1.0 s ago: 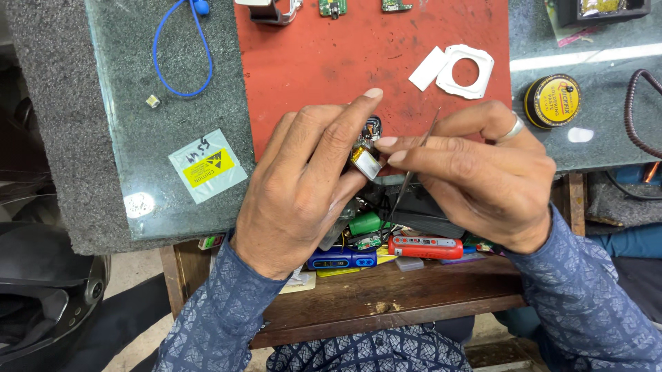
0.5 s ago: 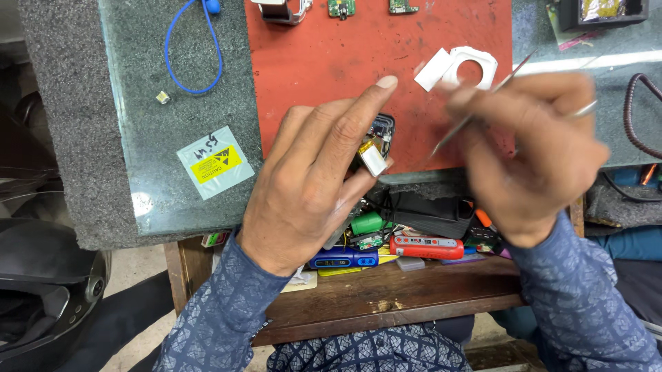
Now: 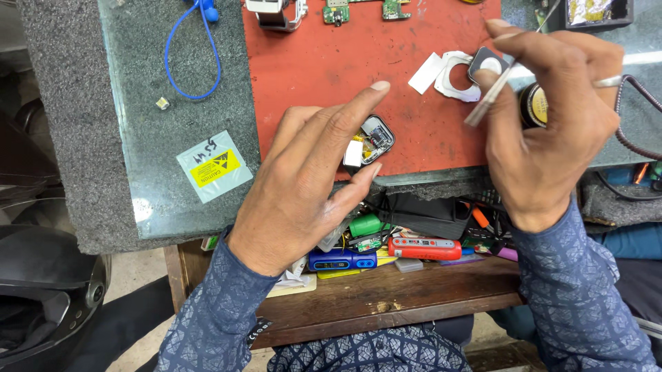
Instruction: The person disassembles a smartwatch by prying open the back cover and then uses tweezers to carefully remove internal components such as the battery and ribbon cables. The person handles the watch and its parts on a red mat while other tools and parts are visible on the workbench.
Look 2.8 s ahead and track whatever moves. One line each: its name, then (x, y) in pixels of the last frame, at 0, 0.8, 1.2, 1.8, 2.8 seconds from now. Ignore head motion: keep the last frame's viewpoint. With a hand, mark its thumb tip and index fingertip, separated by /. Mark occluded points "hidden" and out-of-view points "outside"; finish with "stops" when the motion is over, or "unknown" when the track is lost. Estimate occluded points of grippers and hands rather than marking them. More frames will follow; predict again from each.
metal tweezers: (507, 72) (504, 113) (488, 124) (458, 130) (410, 98)
left hand: (374, 173)/(381, 87) (371, 173)/(380, 91) (375, 173)/(381, 116) (380, 160)/(380, 131) (379, 149)/(366, 142)
right hand: (507, 88)/(500, 58) (479, 105)/(482, 98) (459, 127)/(451, 118) (434, 132)/(420, 113) (396, 167)/(390, 113)

